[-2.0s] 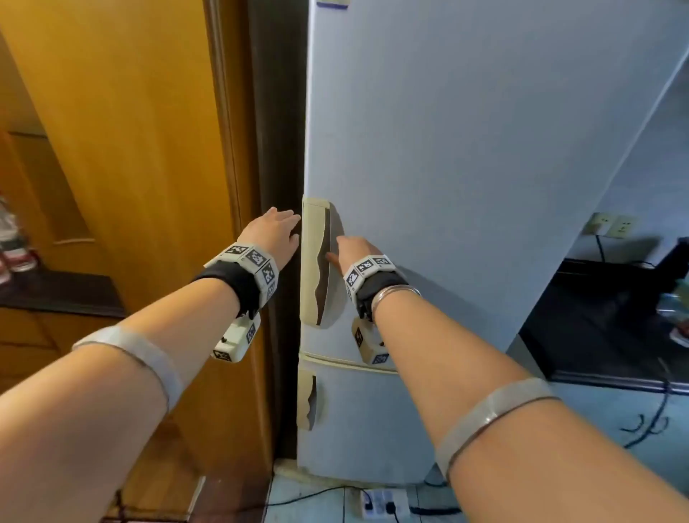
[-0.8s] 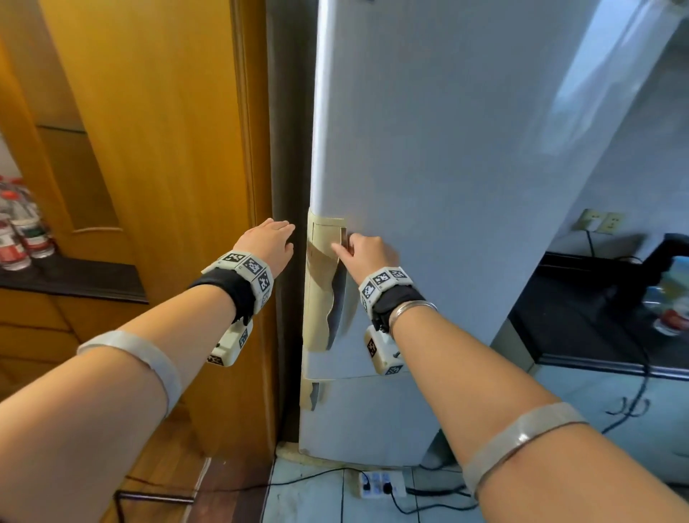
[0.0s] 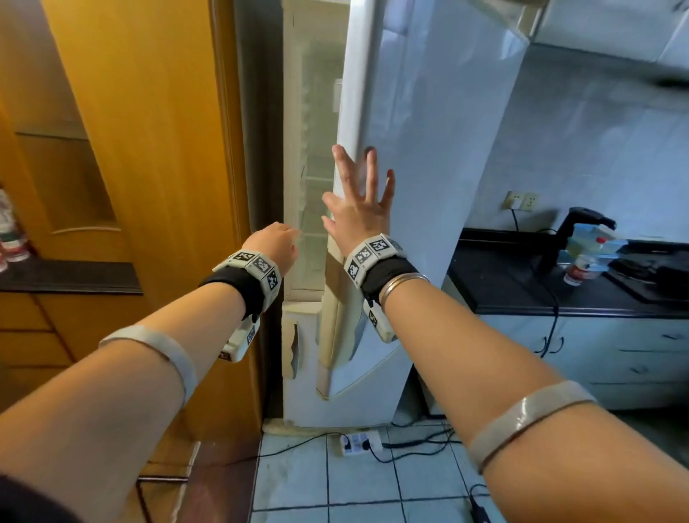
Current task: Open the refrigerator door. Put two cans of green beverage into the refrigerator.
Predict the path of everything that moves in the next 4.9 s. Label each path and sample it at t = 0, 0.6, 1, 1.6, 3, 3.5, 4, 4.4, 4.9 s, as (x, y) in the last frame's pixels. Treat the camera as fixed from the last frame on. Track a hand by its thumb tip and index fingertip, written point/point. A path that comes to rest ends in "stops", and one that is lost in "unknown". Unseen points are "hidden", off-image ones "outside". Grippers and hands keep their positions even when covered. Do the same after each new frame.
white upper refrigerator door: (409, 194) (513, 253) (569, 247) (591, 246) (598, 311) (598, 311) hidden hidden hidden
left hand: (298, 240)/(300, 232) (399, 267)/(403, 257) (444, 278)/(452, 259) (471, 282)/(475, 264) outside outside unknown
right hand: (328, 216)/(328, 212) (530, 264)/(523, 206) outside outside outside outside unknown

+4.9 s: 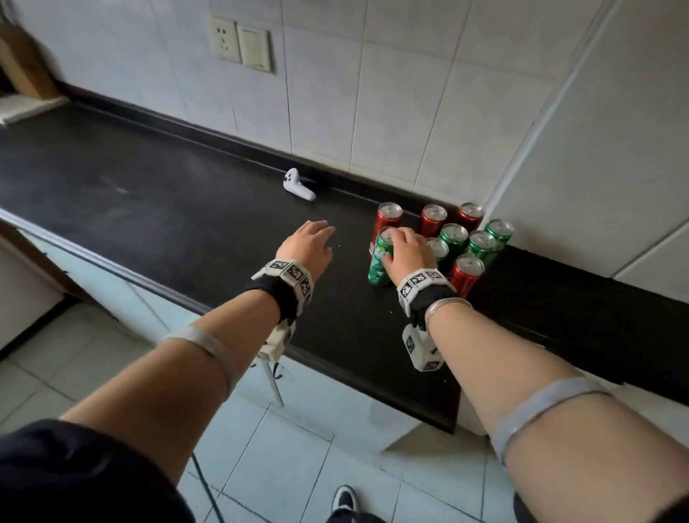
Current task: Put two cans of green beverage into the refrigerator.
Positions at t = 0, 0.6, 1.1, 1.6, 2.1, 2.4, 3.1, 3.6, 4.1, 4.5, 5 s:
green soda can: (380, 259) (380, 254) (359, 225) (357, 230) (351, 242) (348, 242) (377, 245) (567, 357) outside hidden hidden
green soda can: (436, 253) (436, 253) (436, 253) (436, 253) (417, 265) (410, 261) (432, 266) (647, 428) outside hidden hidden
left hand: (328, 244)/(332, 223) (358, 245)/(353, 211) (366, 249)/(364, 212) (366, 248)/(363, 211) (359, 259)/(355, 224) (355, 260)/(351, 226) (380, 267)/(385, 226) (566, 392)/(584, 337) outside unknown
right hand: (388, 254)/(389, 231) (372, 245)/(390, 230) (351, 212)/(370, 196) (410, 236)/(427, 225) (408, 259)/(432, 241) (402, 260)/(423, 241) (421, 251)/(452, 230) (641, 406)/outside outside unknown

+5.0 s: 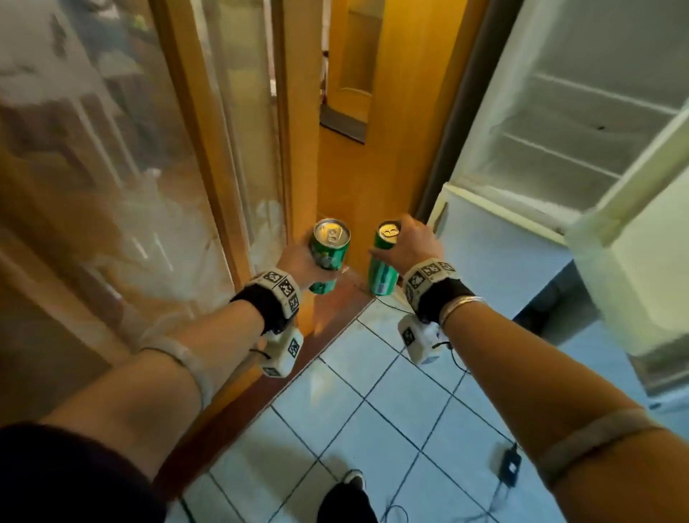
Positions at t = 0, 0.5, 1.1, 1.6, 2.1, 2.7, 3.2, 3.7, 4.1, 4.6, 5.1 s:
green soda can: (327, 254) (436, 177) (490, 111) (553, 63) (582, 45) (574, 44) stops
green soda can: (384, 259) (480, 198) (535, 142) (569, 124) (581, 123) (576, 125) (600, 75) (609, 46) (599, 52) stops
left hand: (344, 277)/(324, 235) (449, 187)/(444, 153) (496, 112)/(499, 90) (563, 64)/(562, 42) (589, 51)/(587, 30) (581, 47)/(572, 32) (574, 46)/(576, 38) (553, 62)/(557, 60) (553, 65)/(559, 62) (554, 62)/(560, 60) (548, 76)/(558, 68)
right hand: (368, 250)/(392, 229) (470, 173)/(499, 168) (526, 111)/(556, 110) (565, 96)/(592, 96) (579, 96)/(601, 96) (574, 97)/(595, 96) (599, 43)/(624, 45) (605, 23)/(626, 22) (597, 29)/(617, 30) (599, 35)/(630, 14) (592, 53)/(607, 48)

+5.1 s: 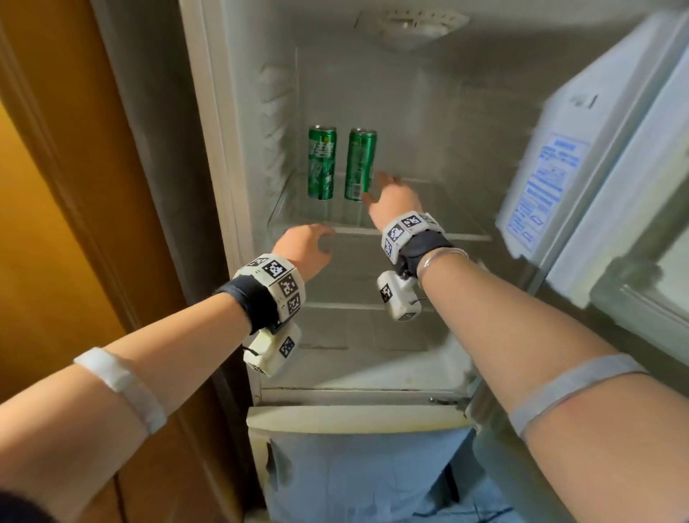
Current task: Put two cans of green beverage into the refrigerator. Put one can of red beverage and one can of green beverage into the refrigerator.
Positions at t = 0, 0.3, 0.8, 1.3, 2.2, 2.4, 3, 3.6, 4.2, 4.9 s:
left hand: (327, 250)/(332, 228) (350, 311)/(360, 271) (420, 419)/(437, 378) outside unknown
right hand: (367, 193)/(379, 180) (391, 274)/(407, 247) (460, 408)/(475, 376) outside unknown

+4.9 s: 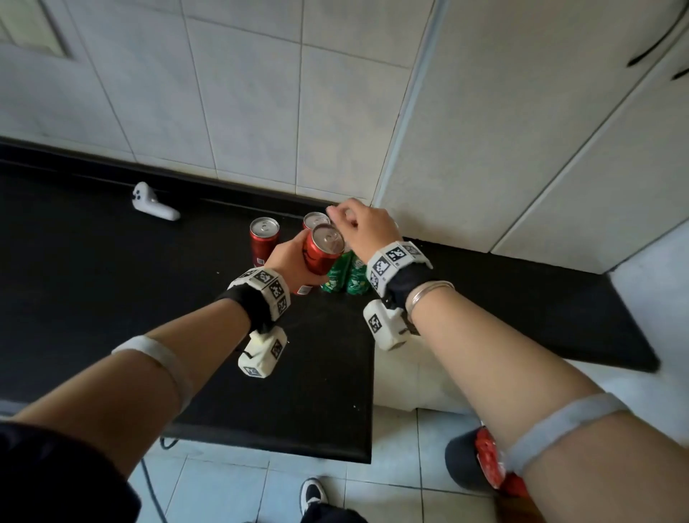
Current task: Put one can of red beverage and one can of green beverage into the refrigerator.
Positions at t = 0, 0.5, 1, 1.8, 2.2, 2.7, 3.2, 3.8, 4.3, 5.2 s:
red soda can: (318, 257) (307, 268) (325, 275) (579, 400) outside hidden hidden hidden hidden hidden
green soda can: (358, 276) (363, 265) (378, 268) (673, 474) outside hidden hidden hidden hidden hidden
left hand: (330, 278)/(317, 235) (321, 286)/(309, 248) (337, 293)/(325, 250) (598, 461)/(603, 386) outside unknown
right hand: (328, 208)/(337, 212) (354, 266)/(370, 246) (367, 267)/(389, 249) (667, 456)/outside outside unknown

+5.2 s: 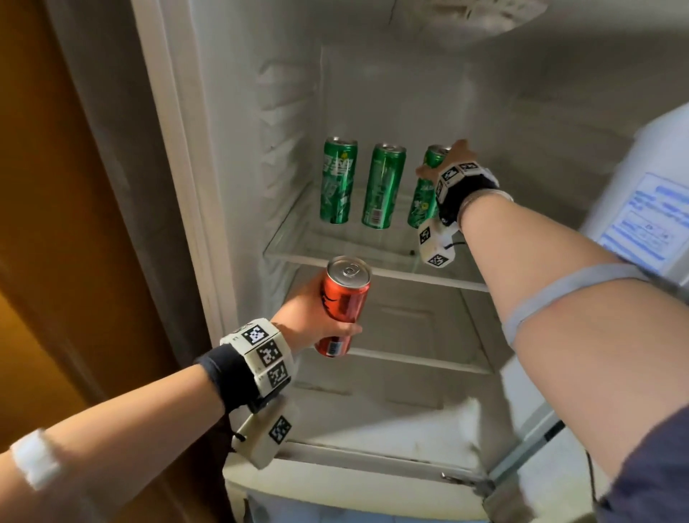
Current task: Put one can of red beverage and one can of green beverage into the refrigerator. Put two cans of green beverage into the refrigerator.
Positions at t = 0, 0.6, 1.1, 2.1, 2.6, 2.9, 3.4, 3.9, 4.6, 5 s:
red soda can: (341, 305) (342, 302) (335, 277) (325, 195) (327, 200) (318, 228) (318, 228) (318, 228) hidden hidden
left hand: (360, 330)/(349, 282) (363, 323)/(349, 278) (363, 290)/(350, 249) (310, 295)/(309, 265) (305, 301)/(306, 274) (284, 318)/(284, 290) (102, 500)/(109, 440) outside unknown
right hand: (420, 167)/(451, 152) (428, 176)/(439, 164) (336, 190)/(347, 202) (319, 151)/(340, 160) (328, 166)/(349, 146) (324, 198)/(337, 167) (166, 368)/(179, 324) outside unknown

